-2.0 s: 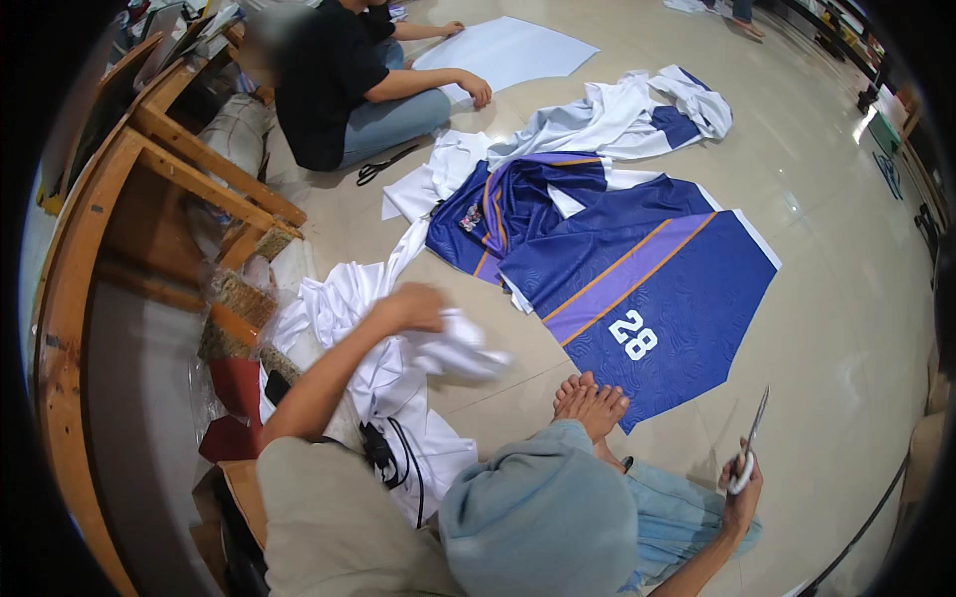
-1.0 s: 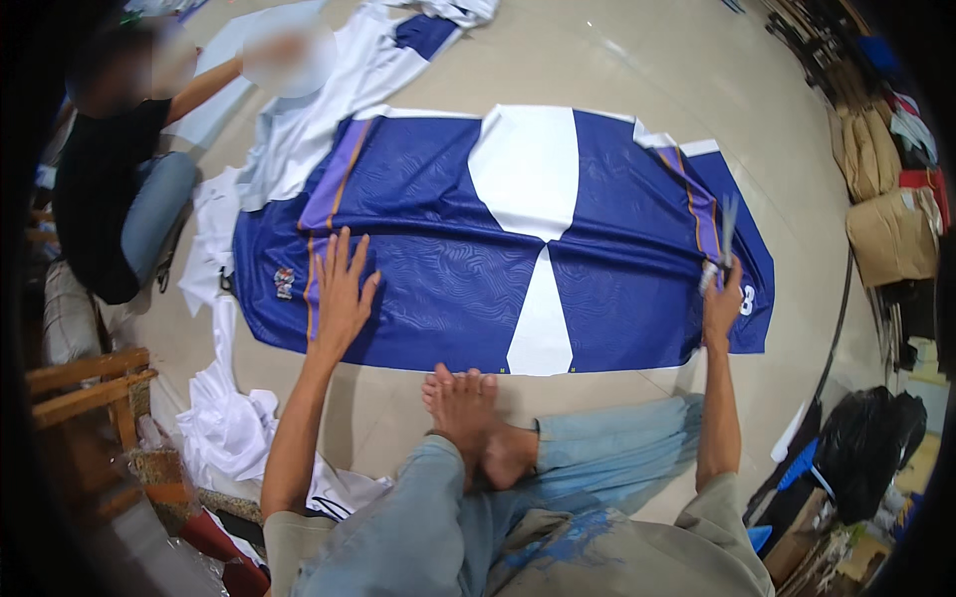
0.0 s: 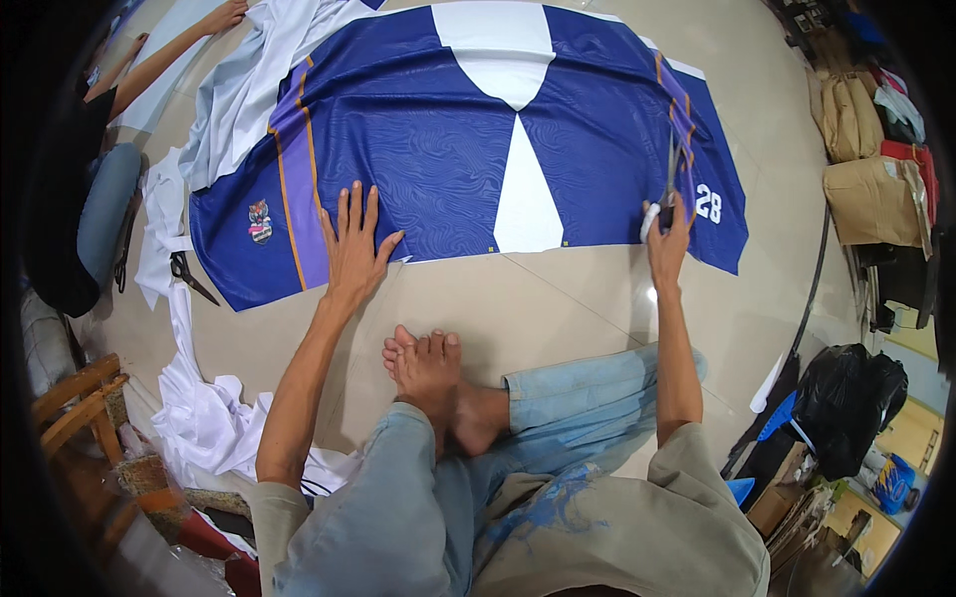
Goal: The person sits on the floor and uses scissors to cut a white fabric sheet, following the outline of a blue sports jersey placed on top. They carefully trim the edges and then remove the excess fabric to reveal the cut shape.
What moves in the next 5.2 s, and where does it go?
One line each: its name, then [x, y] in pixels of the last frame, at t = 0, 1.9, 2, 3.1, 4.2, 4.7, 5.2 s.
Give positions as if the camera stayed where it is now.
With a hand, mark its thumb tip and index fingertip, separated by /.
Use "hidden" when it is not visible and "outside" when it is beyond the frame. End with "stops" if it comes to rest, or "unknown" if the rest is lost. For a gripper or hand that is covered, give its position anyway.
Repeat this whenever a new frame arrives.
white-handled scissors: [668, 194] [557, 312] [556, 310] [549, 298] [580, 271] [571, 250] [562, 225]
left hand: [398, 230]/[374, 188] [412, 249]/[381, 208] [412, 250]/[381, 209] [451, 336]/[419, 318] [433, 280]/[400, 237] [415, 251]/[386, 208] unknown
right hand: [649, 217]/[670, 199] [555, 327]/[544, 308] [555, 327]/[546, 307] [539, 315]/[541, 294] [582, 290]/[572, 271] [571, 273]/[564, 252] [564, 246]/[556, 230]

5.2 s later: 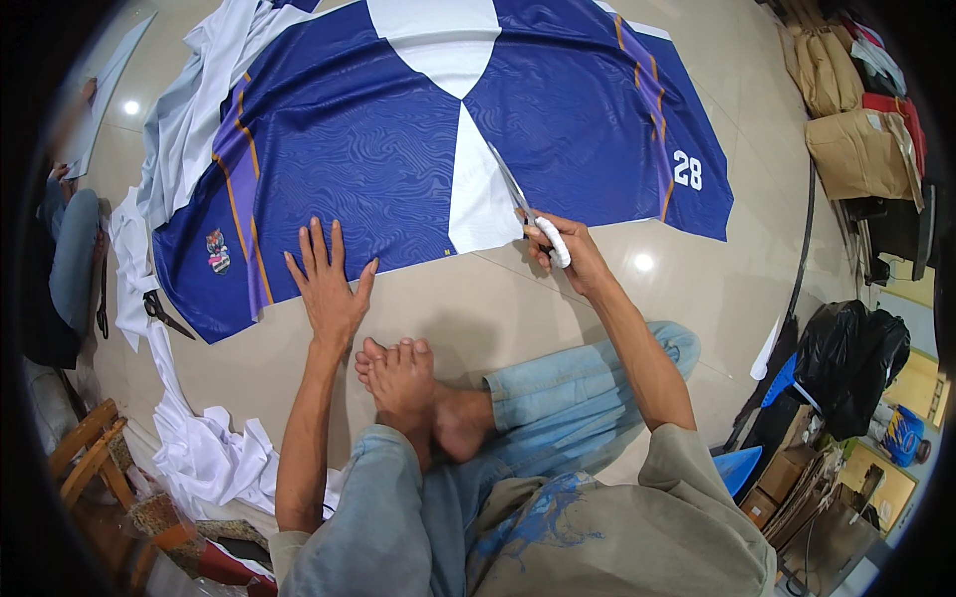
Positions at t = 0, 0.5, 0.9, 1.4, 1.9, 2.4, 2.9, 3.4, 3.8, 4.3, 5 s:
white-handled scissors: [527, 210] [516, 186] [507, 166] [506, 159] [498, 321] [484, 327] [458, 284] [454, 283] [459, 279] [458, 257] [461, 232]
right hand: [531, 233]/[522, 216] [519, 208]/[512, 193] [506, 184]/[500, 179] [504, 173]/[498, 170] [499, 345]/[486, 326] [485, 353]/[476, 332] [450, 306]/[450, 283] [443, 303]/[445, 280] [447, 302]/[449, 280] [444, 276]/[448, 254] [450, 249]/[453, 231]

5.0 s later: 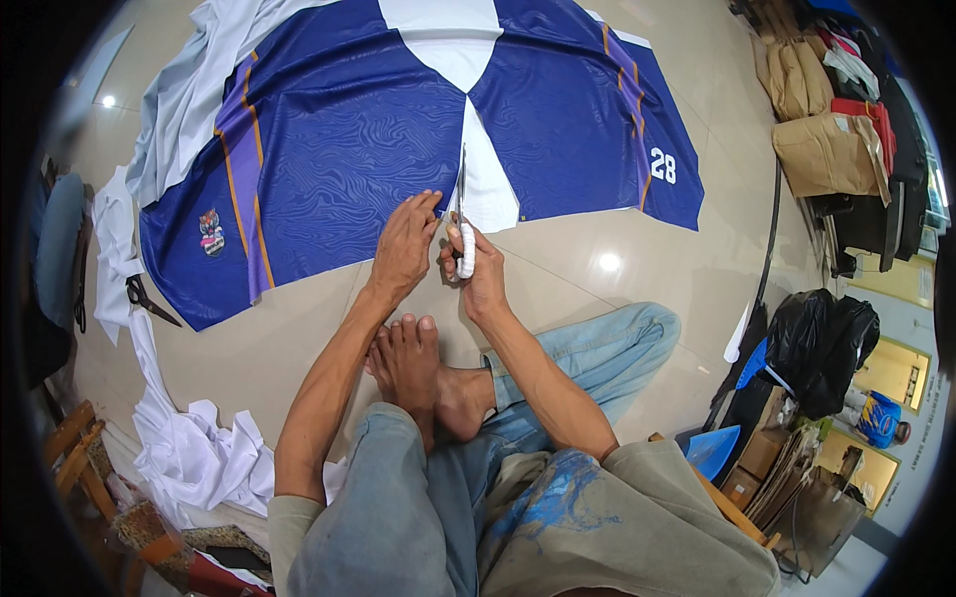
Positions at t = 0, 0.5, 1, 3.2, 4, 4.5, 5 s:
white-handled scissors: [460, 215] [464, 200] [464, 187] [535, 222] [575, 117] [683, 166] [585, 27]
blue printed jersey fabric: [463, 110] [462, 110] [462, 110] [450, 99] [453, 121] [555, 181] [534, 168]
triangular white fabric piece: [487, 182] [487, 182] [487, 182] [457, 278] hidden hidden hidden
long white fabric strip: hidden hidden hidden hidden hidden [413, 115] [386, 167]
left hand: [430, 222]/[434, 208] [425, 220]/[424, 213] [420, 219]/[419, 212] [438, 279]/[437, 271] [343, 239]/[300, 198] [435, 205]/[434, 165] [430, 272]/[404, 227]
right hand: [452, 230]/[451, 216] [454, 213]/[450, 202] [452, 198]/[449, 191] [532, 257]/[547, 223] [582, 144]/[593, 121] [668, 177]/[689, 171] [579, 39]/[595, 25]

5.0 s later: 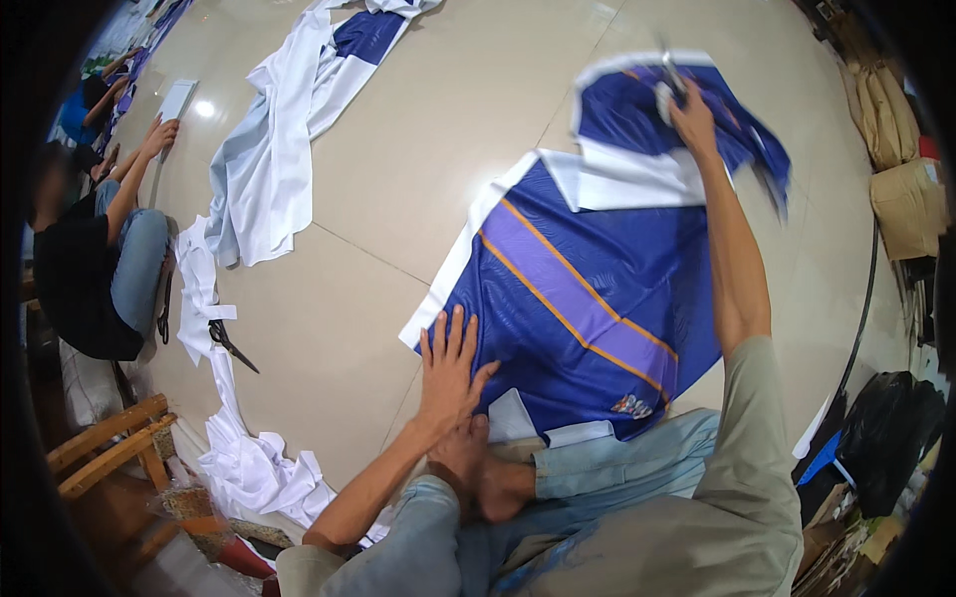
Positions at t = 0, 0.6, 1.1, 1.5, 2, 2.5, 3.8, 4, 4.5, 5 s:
white-handled scissors: [671, 81] [657, 270] [649, 151] [602, 358] [564, 364] [567, 363] [663, 374] [549, 460] [558, 430] [555, 434]
blue printed jersey fabric: [612, 261] [574, 210] [622, 127] [622, 127] [635, 162] [637, 173] [659, 253] [654, 260] [652, 282] [648, 284]
long white fabric strip: [456, 257] [434, 240] [521, 213] [521, 213] [520, 227] [521, 236] [529, 302] [528, 302] [528, 315] [527, 316]
left hand: [495, 365]/[473, 318] [459, 326]/[461, 287] [519, 233]/[529, 198] [514, 364]/[521, 332] [537, 310]/[525, 309] [541, 324]/[531, 306] [533, 384]/[531, 379] [530, 385]/[527, 380] [529, 406]/[529, 401] [530, 418]/[529, 413]
right hand: [666, 96]/[681, 76] [652, 294]/[673, 260] [654, 183]/[668, 144] [586, 388]/[605, 353] [566, 387]/[561, 360] [567, 388]/[567, 358] [646, 395]/[663, 371] [564, 478]/[543, 457] [558, 454]/[554, 426] [550, 456]/[552, 427]

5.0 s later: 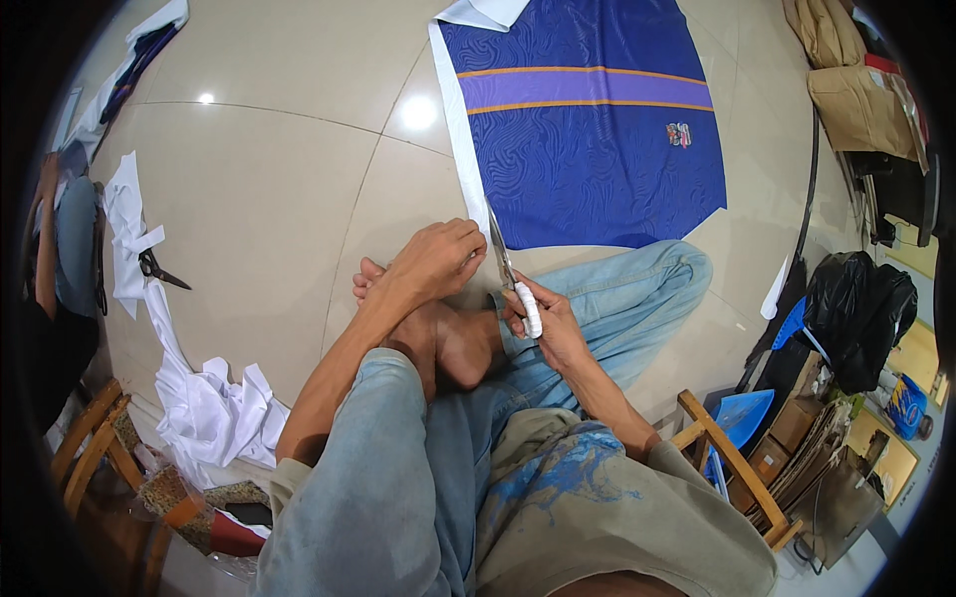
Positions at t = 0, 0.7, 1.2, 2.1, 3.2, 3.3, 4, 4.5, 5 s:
white-handled scissors: [509, 275] [508, 249] [503, 248] [489, 185] [485, 137] [488, 131] [475, 94] [557, 95] [656, 176]
blue printed jersey fabric: [580, 99] [579, 98] [579, 97] [582, 91] [579, 84] [578, 85] [574, 82] [579, 75] [566, 83]
long white fabric strip: [457, 127] [459, 129] [457, 128] [464, 127] [462, 141] [460, 141] [460, 139] [455, 136] [387, 227]
left hand: [478, 259]/[476, 252] [475, 262]/[475, 255] [473, 261]/[473, 256] [471, 266]/[470, 262] [473, 268]/[469, 265] [473, 269]/[469, 266] [472, 273]/[470, 266] [465, 258]/[465, 252] [410, 277]/[404, 263]
right hand: [509, 297]/[505, 272] [506, 267]/[501, 246] [499, 268]/[496, 246] [483, 205]/[484, 186] [481, 152]/[479, 142] [481, 145]/[478, 138] [469, 100]/[465, 104] [548, 123]/[565, 98] [642, 203]/[662, 186]

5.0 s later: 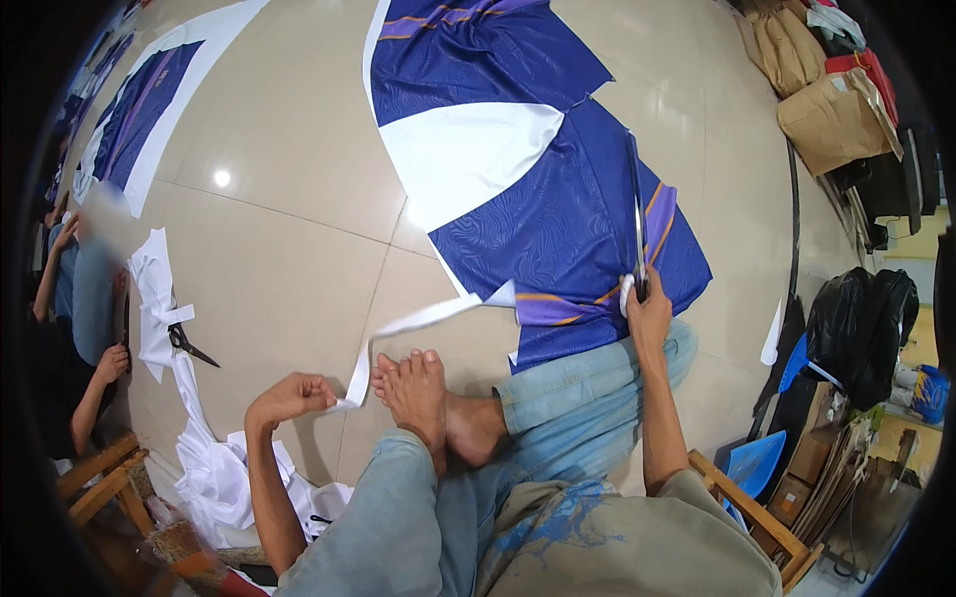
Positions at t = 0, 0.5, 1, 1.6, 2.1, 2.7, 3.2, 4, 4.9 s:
white-handled scissors: [639, 257] [554, 183] [509, 347] [494, 316] [493, 318] [483, 295] [475, 282] [465, 267] [632, 241]
blue printed jersey fabric: [553, 179] [536, 190] [539, 192] [534, 194] [534, 196] [535, 197] [537, 197] [536, 197] [547, 183]
long white fabric strip: [400, 324] [387, 353] [379, 349] [378, 352] [377, 352] [377, 351] [378, 352] [373, 358] hidden
left hand: [423, 368]/[416, 356] [442, 193]/[432, 159] [461, 299]/[446, 290] [453, 305]/[452, 307] [457, 306]/[451, 310] [458, 312]/[453, 316] [459, 319]/[455, 320] [451, 331]/[446, 327] [380, 215]/[380, 183]
right hand: [629, 284]/[646, 265] [556, 207]/[570, 181] [515, 375]/[509, 346] [499, 339]/[493, 316] [496, 341]/[491, 315] [486, 315]/[480, 293] [475, 301]/[471, 282] [466, 281]/[461, 269] [613, 260]/[630, 242]

